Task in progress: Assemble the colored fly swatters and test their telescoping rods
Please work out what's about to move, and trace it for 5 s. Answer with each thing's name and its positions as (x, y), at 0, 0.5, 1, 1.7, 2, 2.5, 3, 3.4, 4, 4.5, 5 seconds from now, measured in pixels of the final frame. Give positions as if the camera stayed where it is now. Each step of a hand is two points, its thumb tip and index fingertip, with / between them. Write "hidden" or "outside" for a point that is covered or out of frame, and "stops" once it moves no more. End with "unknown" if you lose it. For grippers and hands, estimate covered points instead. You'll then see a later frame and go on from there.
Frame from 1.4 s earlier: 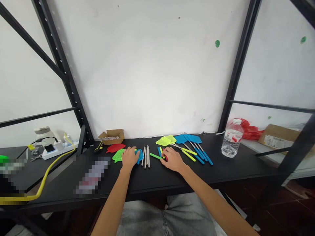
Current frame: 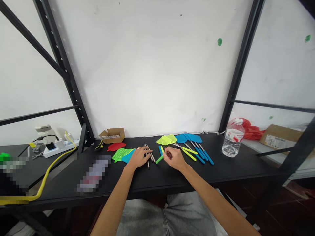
green handle grip: (160, 159) (158, 161) (157, 165) (156, 156) (155, 155) (156, 151) (158, 151) (164, 146) (165, 147) stops
telescoping metal rod: (152, 155) (151, 155) (151, 155) (151, 151) (150, 149) (148, 147) (148, 147) (152, 141) (153, 142) (152, 145) (151, 145)
green swatter head: (119, 155) (119, 155) (119, 155) (119, 155) (119, 155) (119, 155) (119, 155) (126, 151) (128, 149) (125, 139) (131, 140)
left hand: (149, 154)/(152, 151) (150, 154)/(152, 151) (150, 154)/(152, 151) (149, 152)/(151, 149) (149, 150)/(154, 150) (141, 148)/(148, 145) (138, 146)/(141, 137) (125, 153)/(123, 152) (128, 148)/(126, 146) (121, 143)/(116, 142) (126, 142)/(122, 142)
right hand: (165, 154)/(166, 156) (162, 161)/(163, 161) (158, 170)/(162, 170) (160, 161)/(162, 165) (160, 160)/(162, 163) (162, 155)/(165, 159) (162, 153)/(161, 151) (167, 148)/(167, 149) (167, 148)/(167, 150) stops

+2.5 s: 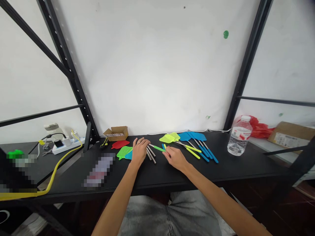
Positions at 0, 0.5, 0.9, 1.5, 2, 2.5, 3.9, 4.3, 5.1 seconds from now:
green handle grip: (159, 149) (162, 148) (171, 143) (171, 143) (170, 146) (169, 146) (177, 145) (183, 146) (189, 150)
telescoping metal rod: (151, 145) (151, 145) (155, 139) (156, 140) (155, 143) (154, 143) (164, 140) (177, 142) hidden
green swatter head: (122, 153) (122, 153) (129, 148) (131, 146) (129, 137) (134, 137) (147, 133) (165, 137) (164, 136)
blue swatter head: (129, 155) (129, 155) (129, 155) (129, 155) (129, 155) (129, 155) (129, 155) (147, 161) (146, 159)
left hand: (144, 146)/(151, 143) (141, 143)/(144, 135) (128, 151)/(127, 150) (131, 145)/(129, 144) (124, 141)/(119, 140) (130, 140)/(125, 140) (140, 141)/(137, 135) (149, 150)/(151, 148) (148, 148)/(149, 148)
right hand: (165, 152)/(168, 157) (165, 151)/(164, 149) (170, 146)/(170, 147) (170, 146)/(170, 148) (168, 147)/(169, 149) (168, 147)/(169, 150) (173, 145)/(172, 144) (184, 145)/(183, 145) (169, 149)/(170, 151)

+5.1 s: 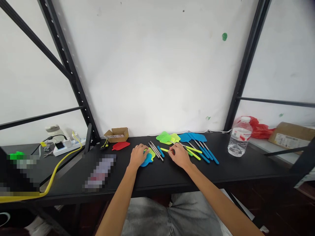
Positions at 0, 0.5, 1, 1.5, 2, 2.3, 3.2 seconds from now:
yellow handle grip: (165, 150) (168, 153) (167, 157) (167, 159) (162, 155) (165, 156) (166, 151)
telescoping metal rod: hidden (159, 154) (158, 154) (158, 154) (156, 152) (157, 150) (157, 148)
blue swatter head: (147, 160) (134, 160) stops
left hand: (149, 150)/(149, 150) (156, 155)/(158, 152) (155, 154)/(156, 150) (155, 154)/(156, 150) (155, 154)/(156, 150) (156, 153)/(160, 152) (153, 148)/(157, 147)
right hand: (170, 150)/(171, 152) (172, 152)/(173, 152) (170, 159)/(171, 158) (168, 160)/(166, 159) (165, 158)/(162, 155) (165, 157)/(163, 154) (169, 152)/(165, 151)

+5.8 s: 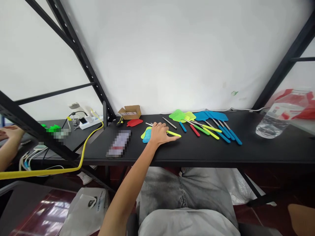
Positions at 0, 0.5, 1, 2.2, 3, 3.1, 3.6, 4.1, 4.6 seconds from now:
yellow handle grip: (174, 134) (179, 130) (178, 135) (184, 135) (183, 136) (183, 136) (184, 135) (183, 136) (204, 124)
telescoping metal rod: (157, 127) (168, 129) hidden (169, 135) (168, 135) (168, 135) (169, 134) (169, 134) (191, 118)
yellow swatter head: (145, 134) (145, 134) (145, 134) (152, 129) (152, 129) (152, 129) (153, 129) (155, 130) (176, 109)
blue swatter head: (147, 136) (147, 136) (147, 136) (151, 136) (152, 138) (152, 138) (153, 139) (153, 141) (153, 138)
left hand: (178, 136)/(167, 134) (174, 131)/(173, 129) (174, 135)/(180, 127) (147, 137)/(152, 131) stops

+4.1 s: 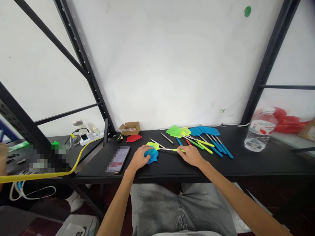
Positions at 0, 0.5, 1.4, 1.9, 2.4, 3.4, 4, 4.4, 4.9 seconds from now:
yellow handle grip: (179, 151) (196, 139) (204, 145) stops
telescoping metal rod: (166, 149) (186, 133) hidden hidden hidden hidden hidden hidden hidden
yellow swatter head: (153, 146) (172, 126) (176, 131) stops
blue handle grip: (179, 142) (179, 142) (176, 142) (173, 148) (170, 151) (167, 150) (169, 152) (168, 153) (175, 145)
telescoping metal rod: (157, 143) (157, 143) (157, 143) (154, 144) (154, 145) (153, 147) (153, 148) (152, 150) (162, 146)
blue swatter head: (151, 155) (152, 153) (148, 154) (144, 154) stops
left hand: (148, 156)/(153, 149) (147, 153)/(152, 149) (148, 153)/(152, 149) (154, 150)/(159, 144) (157, 150)/(162, 145) (159, 149)/(162, 149) (159, 151)/(162, 150) (160, 151)/(163, 152) (155, 148)/(159, 142)
right hand: (179, 150)/(178, 151) (195, 139)/(195, 140) (181, 144)/(180, 143) (178, 149)/(176, 148) (174, 152)/(174, 152) (172, 149)/(172, 151) (173, 152)/(172, 153) (171, 155)/(170, 153) (177, 144)/(176, 145)

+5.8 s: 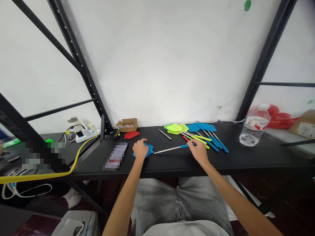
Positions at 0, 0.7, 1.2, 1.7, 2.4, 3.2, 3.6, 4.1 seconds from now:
blue handle grip: (186, 146) (186, 146) (185, 146) (175, 154) (168, 152) hidden hidden hidden
telescoping metal rod: (167, 150) (167, 149) (166, 150) (162, 153) (157, 150) (191, 134) hidden hidden
blue swatter head: (146, 150) (146, 150) (146, 150) (144, 151) (139, 150) (184, 127) stops
red handle grip: (186, 139) (186, 139) (186, 139) (186, 139) (186, 139) (186, 139) (186, 138) (178, 141)
left hand: (144, 146)/(146, 140) (143, 146)/(147, 140) (143, 146)/(147, 141) (143, 148)/(148, 143) (144, 144)/(149, 140) (147, 144)/(151, 141) (148, 145)/(153, 142) (168, 139)/(172, 139)
right hand: (190, 143)/(188, 146) (189, 143)/(187, 146) (189, 143)/(187, 146) (176, 155)/(176, 156) (170, 152)/(170, 153) (198, 137)/(198, 136) (185, 142)/(186, 140) (181, 145)/(180, 143)

